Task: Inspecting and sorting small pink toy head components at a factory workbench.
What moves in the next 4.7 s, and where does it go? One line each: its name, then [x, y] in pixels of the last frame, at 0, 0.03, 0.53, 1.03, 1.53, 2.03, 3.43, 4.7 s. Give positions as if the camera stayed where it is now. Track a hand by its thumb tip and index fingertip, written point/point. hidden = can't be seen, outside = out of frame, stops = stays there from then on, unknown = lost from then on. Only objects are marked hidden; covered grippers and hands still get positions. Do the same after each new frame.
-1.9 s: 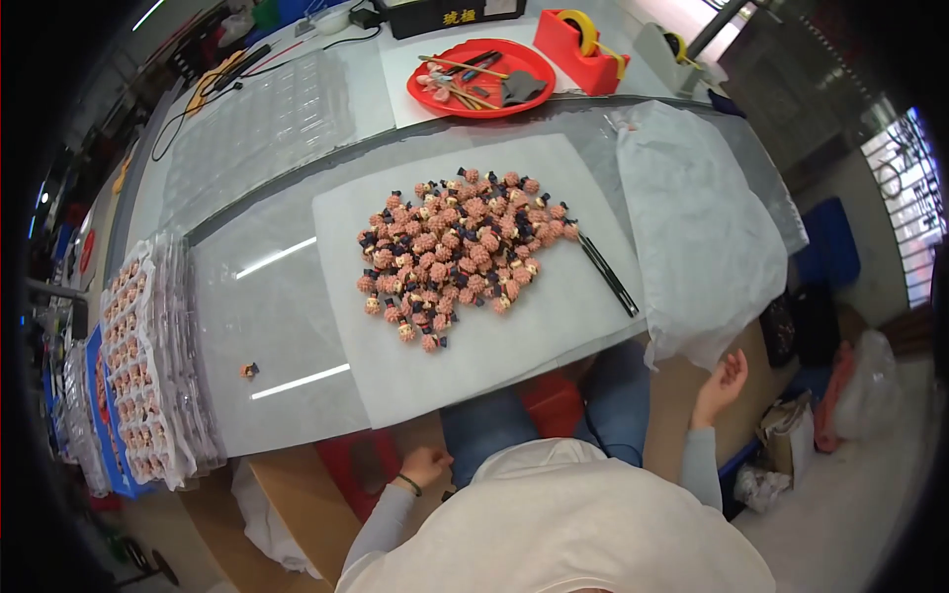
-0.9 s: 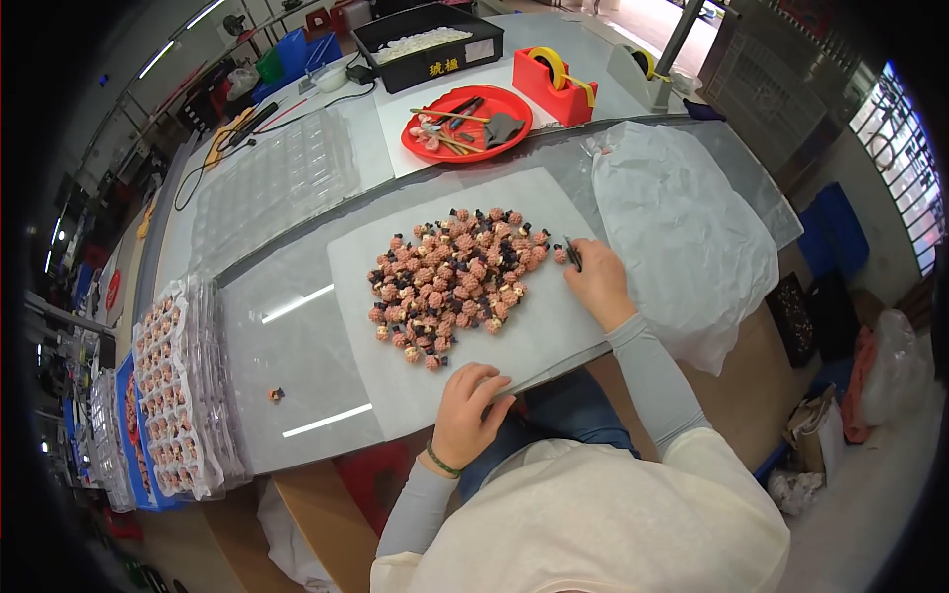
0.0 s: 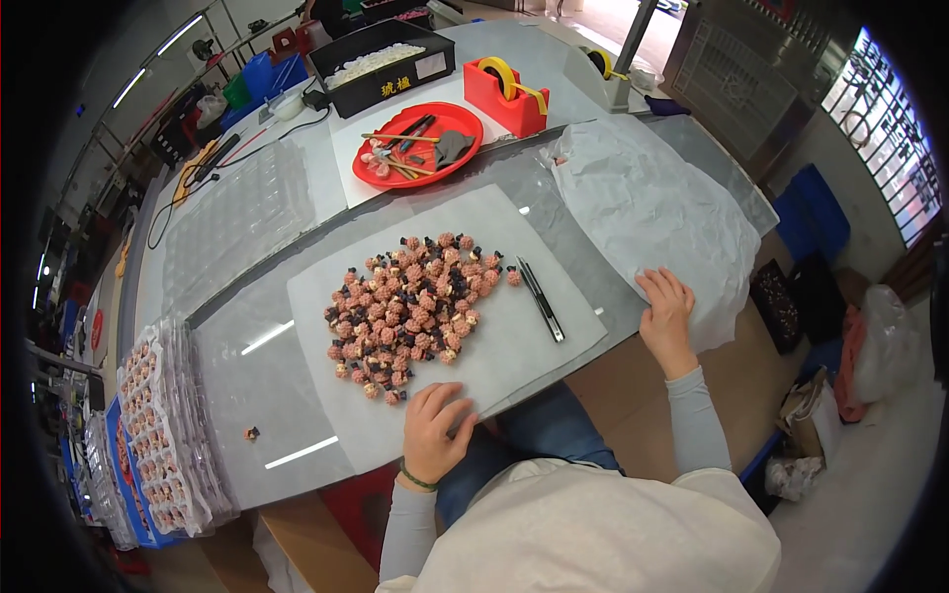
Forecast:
small pink-headed toy figure: [513, 276] [513, 276] [513, 276] [517, 277] [473, 320] [464, 360] [466, 363] [471, 356]
left hand: [471, 415]/[467, 403] [471, 416]/[467, 404] [473, 416]/[467, 402] [476, 381]/[474, 369] [456, 342]/[461, 326] [442, 356]/[452, 342] [446, 369]/[450, 349] [450, 358]/[464, 346]
right hand: [653, 308]/[642, 278] [656, 307]/[645, 277] [652, 292]/[653, 268] [520, 282]/[505, 255] [459, 329]/[454, 314] [473, 362]/[465, 336] [477, 370]/[478, 327] [474, 362]/[459, 336]

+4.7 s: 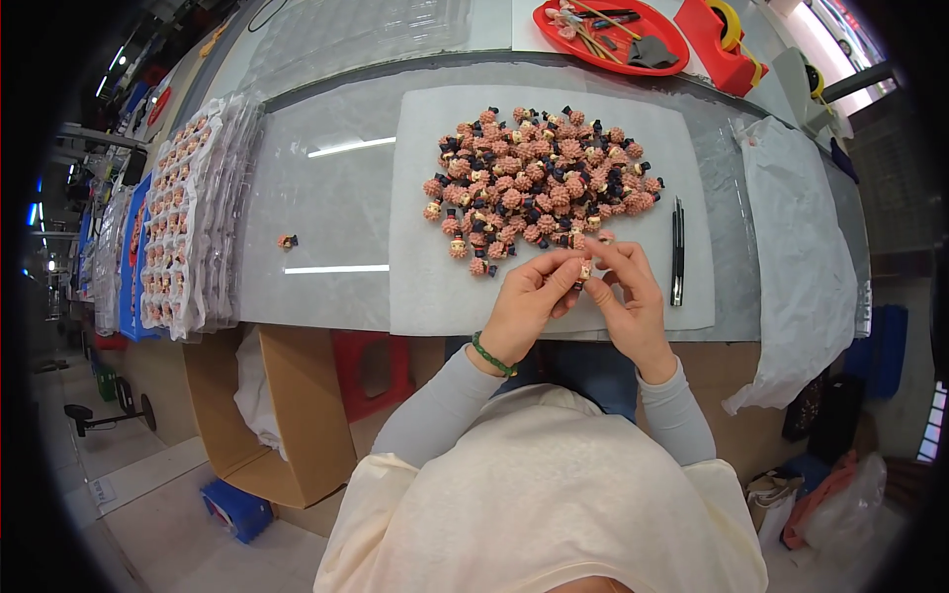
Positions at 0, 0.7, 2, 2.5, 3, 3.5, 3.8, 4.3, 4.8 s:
small pink-headed toy figure: [584, 271] [578, 272] [574, 283] [581, 288] [587, 292] [593, 297] [657, 311] [861, 345] [832, 348]
left hand: [569, 264]/[586, 258] [566, 269]/[576, 256] [582, 292]/[583, 246] [595, 305]/[595, 259] [605, 307]/[605, 260] [616, 315]/[615, 264] [674, 328]/[675, 276] [757, 322]/[768, 300] [797, 276]/[804, 259]
right hand: [591, 282]/[591, 246] [586, 293]/[590, 270] [597, 282]/[587, 271] [591, 316]/[589, 281] [597, 323]/[594, 268] [614, 331]/[621, 296] [671, 339]/[680, 314] [858, 348]/[857, 344] [836, 357]/[831, 351]

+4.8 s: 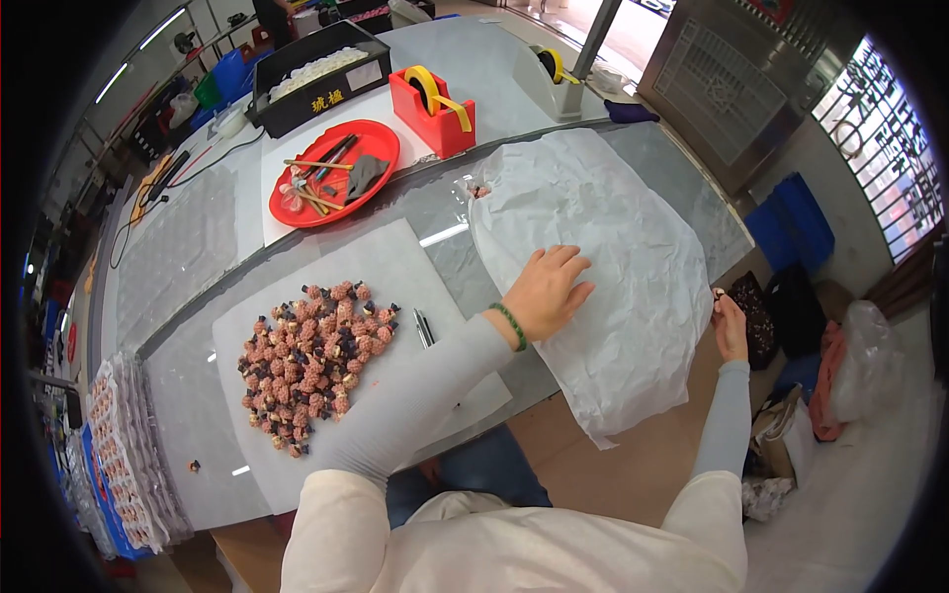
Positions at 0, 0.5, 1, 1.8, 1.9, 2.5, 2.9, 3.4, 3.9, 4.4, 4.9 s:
white paper sheet over a clear tray: [601, 274] [590, 287] [581, 288] [579, 289] [582, 290] [569, 282] [577, 297] [574, 297] [577, 296] [576, 298] [588, 289]
small pink-headed toy figure: [718, 294] [745, 309] [515, 172] [522, 177] stops
left hand: [587, 290]/[587, 267] [590, 285]/[584, 257] [589, 293]/[581, 259] [597, 297]/[593, 261] [601, 292]/[594, 257] [574, 351]/[579, 313] [416, 413]/[425, 397] [365, 452]/[371, 443] [324, 466]/[327, 455] [324, 466]/[329, 456] [330, 457]/[333, 447]
right hand: [724, 301]/[717, 298] [737, 319]/[740, 306] [527, 181]/[515, 161] [537, 178]/[527, 169] [534, 176]/[524, 166] [532, 183]/[522, 179] [562, 174]/[554, 164] [549, 162]/[554, 172] [570, 172]/[577, 180] [597, 162]/[596, 161] [597, 147]/[606, 147]

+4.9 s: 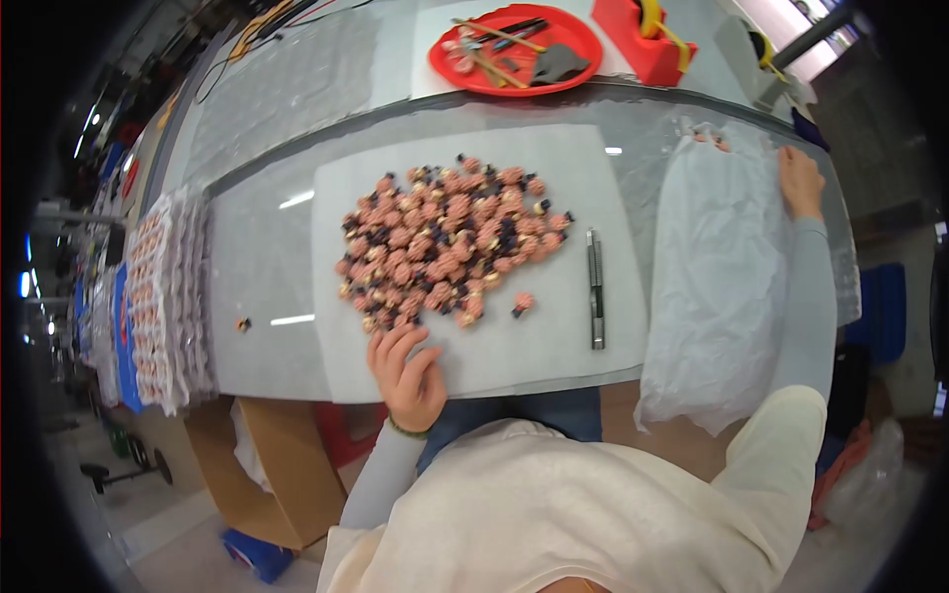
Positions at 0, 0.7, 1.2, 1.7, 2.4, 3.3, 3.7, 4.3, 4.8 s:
small pink-headed toy figure: [522, 302] [524, 309] [472, 353] [468, 352] [468, 347] [460, 350] [461, 352] [457, 348] [457, 356]
left hand: [423, 361]/[433, 352] [450, 376]/[459, 373] [453, 350]/[470, 328] [457, 347]/[471, 328] [461, 345]/[468, 320] [457, 334]/[475, 326] [458, 336]/[468, 322] [453, 325]/[477, 318] [459, 330]/[478, 321]
right hand: [781, 147]/[785, 150] [532, 321]/[517, 292] [489, 360]/[487, 324] [484, 365]/[493, 324] [488, 360]/[503, 317] [483, 355]/[487, 330] [489, 355]/[490, 330] [486, 360]/[489, 340] [486, 362]/[490, 341]

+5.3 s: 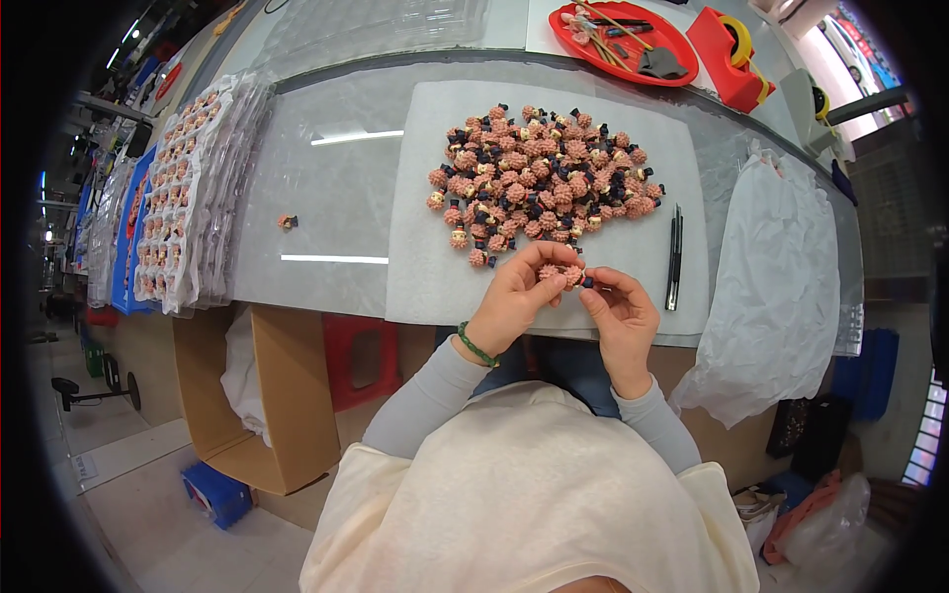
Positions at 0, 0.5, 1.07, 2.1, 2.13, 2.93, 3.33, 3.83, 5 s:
small pink-headed toy figure: [577, 276] [577, 287] [582, 298] [809, 173] [806, 172] [798, 185] stops
left hand: [564, 276]/[573, 257] [569, 285]/[574, 251] [561, 297]/[562, 259] [548, 303]/[562, 294] [547, 305]/[562, 296] [557, 301]/[572, 290] [556, 305]/[570, 296] [540, 278]/[543, 263] [553, 256]/[567, 246]
right hand: [585, 297]/[596, 270] [594, 281]/[589, 266] [575, 309]/[574, 281] [796, 179]/[802, 161] [795, 180]/[801, 162] [798, 194]/[793, 183] [680, 184]/[674, 164] [576, 265]/[578, 248] [584, 284]/[578, 262]

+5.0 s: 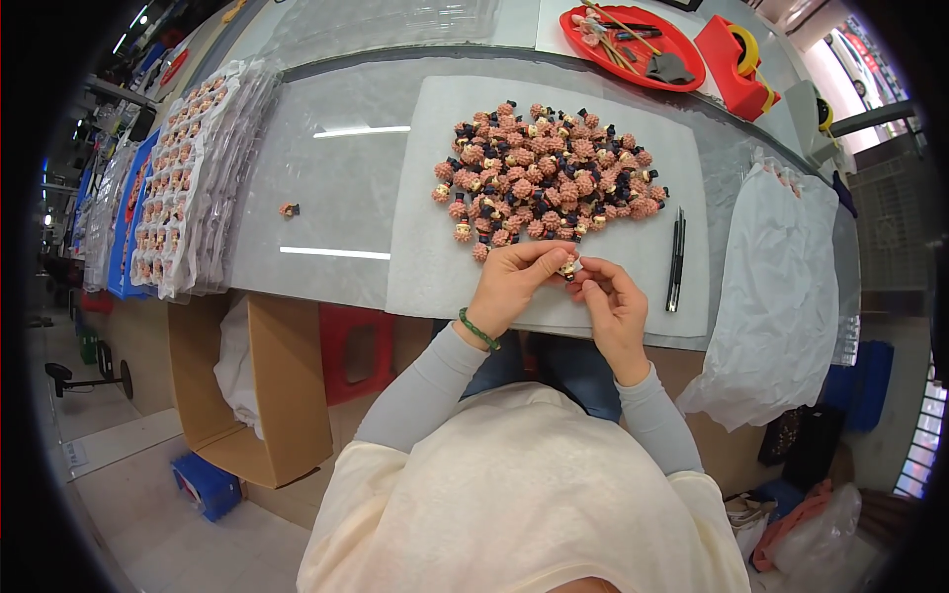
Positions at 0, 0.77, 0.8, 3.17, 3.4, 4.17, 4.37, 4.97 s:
small pink-headed toy figure: [568, 267] [544, 272] [529, 266] [341, 168] [341, 168] [344, 171] [348, 168] [381, 198]
left hand: [558, 253]/[572, 244] [526, 253]/[540, 244] [513, 247]/[526, 236] [328, 164]/[333, 156] [330, 163]/[334, 156] [333, 162]/[336, 154] [336, 160]/[340, 153] [364, 190]/[373, 182]

